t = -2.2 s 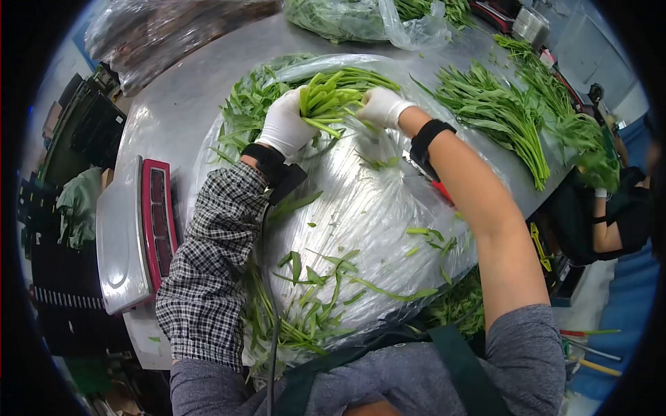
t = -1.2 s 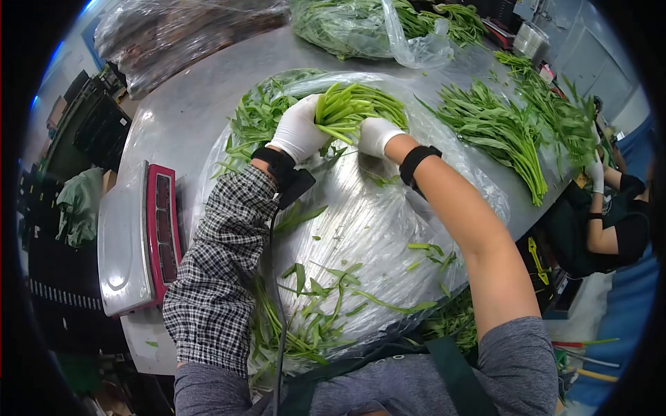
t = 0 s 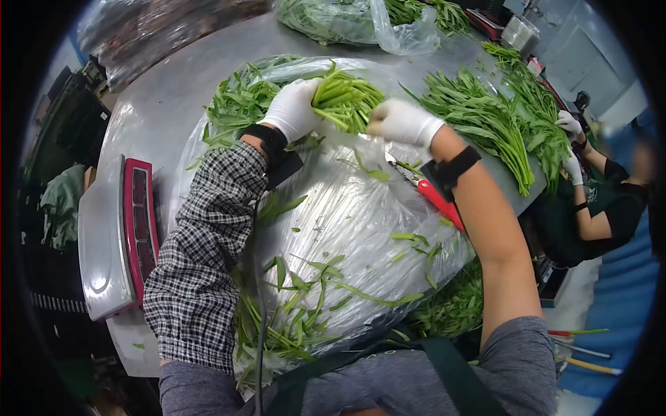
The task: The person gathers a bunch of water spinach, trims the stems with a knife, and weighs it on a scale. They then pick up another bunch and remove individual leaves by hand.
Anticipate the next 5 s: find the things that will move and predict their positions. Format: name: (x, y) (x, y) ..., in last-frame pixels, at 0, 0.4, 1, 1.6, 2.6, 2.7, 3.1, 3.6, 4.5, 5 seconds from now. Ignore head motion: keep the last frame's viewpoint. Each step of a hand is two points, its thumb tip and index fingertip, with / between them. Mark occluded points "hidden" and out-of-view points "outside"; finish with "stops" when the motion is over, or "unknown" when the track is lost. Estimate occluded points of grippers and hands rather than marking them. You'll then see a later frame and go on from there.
large bunch of water spinach: (307, 99) (298, 106) (287, 108) (286, 107) (277, 109) (272, 107) (269, 112) (241, 120) (215, 124) (240, 133)
left hand: (328, 106)/(326, 92) (330, 127)/(342, 111) (335, 123)/(350, 100) unknown
right hand: (372, 130)/(374, 132) (380, 93)/(377, 87) (353, 104)/(367, 102) (354, 103)/(365, 104) (336, 98)/(327, 95) (330, 93)/(319, 86) (300, 85)/(279, 82) (307, 93)/(280, 78) (298, 166)/(291, 151) (279, 88)/(252, 133)

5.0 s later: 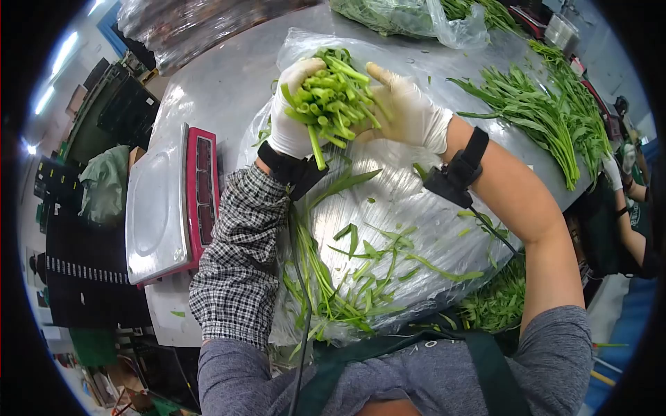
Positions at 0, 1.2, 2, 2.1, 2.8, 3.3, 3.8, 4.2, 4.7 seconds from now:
large bunch of water spinach: (331, 99) (354, 120) (360, 101) (357, 98) (271, 82) (104, 83) (46, 175) (108, 192) outside
red-handled knife: (490, 176) (490, 176) (490, 176) (490, 176) (490, 176) (490, 176) (490, 176) (481, 187) (541, 228)
large clear plastic bag: (390, 203) (390, 203) (390, 203) (390, 203) (405, 198) (366, 197) (412, 250) (473, 232) (473, 232)
left hand: (351, 113)/(318, 67) (386, 134)/(390, 85) (382, 105)/(370, 72) (377, 101)/(363, 67) (212, 45)/(218, 21) unknown
right hand: (370, 62)/(339, 103) (392, 38)/(381, 77) (377, 21)/(354, 69) (379, 22)/(365, 62) (367, 80)/(384, 84) (378, 94)/(394, 76) (469, 63)/(464, 54) (495, 188)/(492, 180) (539, 232)/(538, 209)

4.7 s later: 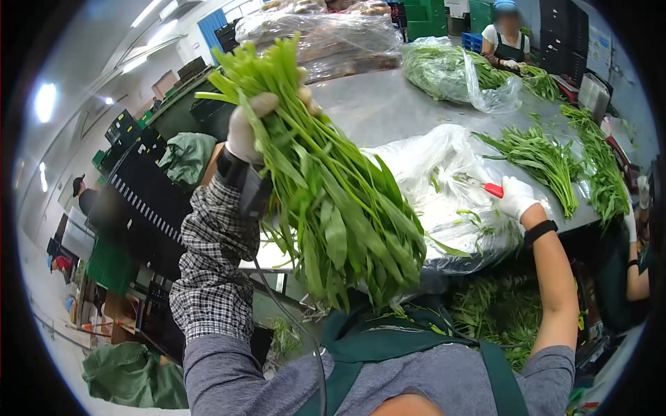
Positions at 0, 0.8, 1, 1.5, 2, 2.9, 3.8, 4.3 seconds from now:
large bunch of water spinach: (323, 182) (403, 203) (409, 232) (427, 249) stops
red-handled knife: (491, 188) hidden hidden hidden hidden (478, 195) stops
left hand: (270, 97)/(304, 73) (415, 166)/(436, 150) (423, 197)/(441, 178) (443, 225)/(465, 219) (428, 224)/(448, 215) (427, 228)/(450, 221) (420, 233)/(441, 214) (418, 235)/(438, 220)
right hand: (497, 198)/(498, 187) (461, 185)/(469, 161) (449, 200)/(453, 120) (436, 189)/(432, 159) (441, 185)/(442, 173) (434, 203)/(438, 164) (435, 209)/(443, 179) (444, 201)/(457, 184)

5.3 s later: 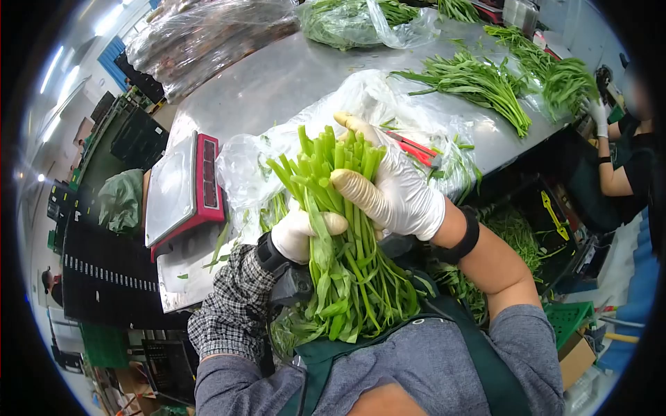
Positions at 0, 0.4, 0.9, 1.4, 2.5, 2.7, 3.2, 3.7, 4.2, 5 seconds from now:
large bunch of water spinach: (346, 239) (357, 246) (364, 251) (342, 248) (389, 235) (394, 234) (456, 234) (488, 238) (470, 242) (469, 244)
red-handled knife: (410, 148) (410, 148) (410, 148) (392, 138) (435, 131) (440, 193) (481, 204) (512, 230) (512, 204) (524, 206)
left hand: (343, 225)/(373, 195) (350, 220)/(377, 218) (353, 228)/(376, 216) (333, 212)/(360, 195) (373, 201)/(413, 189) (390, 198)/(422, 189) (467, 211)/(485, 211) (502, 217)/(513, 219) (502, 220)/(507, 213) (508, 232)/(516, 208)
right hand: (331, 184)/(343, 119) (325, 180)/(352, 99) (317, 176)/(322, 128) (404, 145)/(407, 139) (422, 160)/(426, 158) (451, 201)/(456, 191) (499, 214)/(504, 206) (516, 235)/(519, 236) (535, 220)/(539, 211) (549, 222)/(555, 218)

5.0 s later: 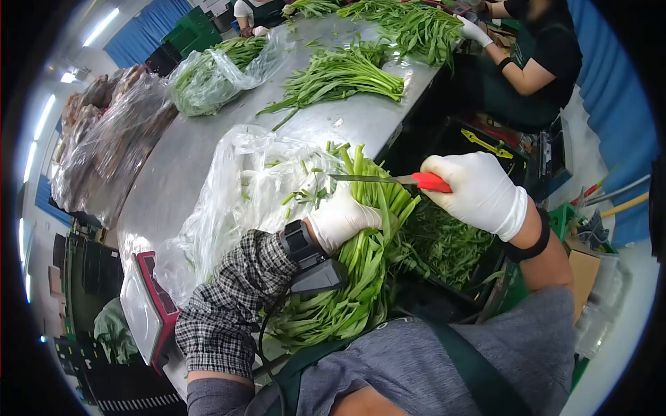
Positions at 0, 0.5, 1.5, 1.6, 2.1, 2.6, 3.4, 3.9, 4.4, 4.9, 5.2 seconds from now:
large bunch of water spinach: (356, 255) (348, 255) (107, 302) (107, 312) (117, 319) (115, 312) (230, 268) (235, 278) (238, 275) (226, 266) (224, 264)
red-handled knife: (406, 180) (465, 160) (304, 149) stops
large clear plastic bag: (255, 192) (255, 192) (255, 192) (241, 239) (263, 207) (244, 205) (244, 255) stops
left hand: (390, 223)/(395, 190) (369, 247)/(370, 202) unknown
right hand: (429, 188)/(436, 179) (462, 179)/(470, 167) (235, 303)/(218, 282) (235, 335)/(216, 318) (309, 199)/(306, 194) (225, 281)/(216, 266) (264, 300)/(263, 310) (263, 312)/(259, 317) (272, 331)/(266, 314) (243, 260)/(244, 260) (259, 267)/(251, 240)

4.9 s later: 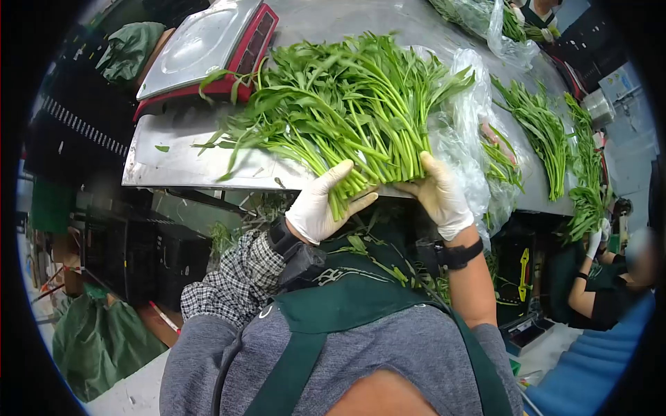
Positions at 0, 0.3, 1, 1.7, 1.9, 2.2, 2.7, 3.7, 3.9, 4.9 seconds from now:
small handful of water spinach stalks: hidden (302, 170) (301, 183) (279, 187) (274, 186) (278, 183) (271, 174) (283, 169) (277, 164) (283, 162)
left hand: (344, 162)/(362, 159) (319, 181)/(345, 189) (311, 209)/(326, 202) (287, 211)/(304, 206) (287, 212)/(300, 213) (292, 207)/(303, 216) (283, 193)/(296, 190) (306, 174)/(324, 176) (290, 172)/(309, 173) (305, 178)/(318, 170)
right hand: (428, 153)/(407, 145) (434, 176)/(449, 151) (330, 227)/(331, 224) (305, 220)/(311, 204) (295, 209)/(308, 191) (300, 200)/(300, 208) (401, 258)/(406, 251) (328, 197)/(337, 195) (394, 238)/(403, 231) (320, 180)/(325, 182)

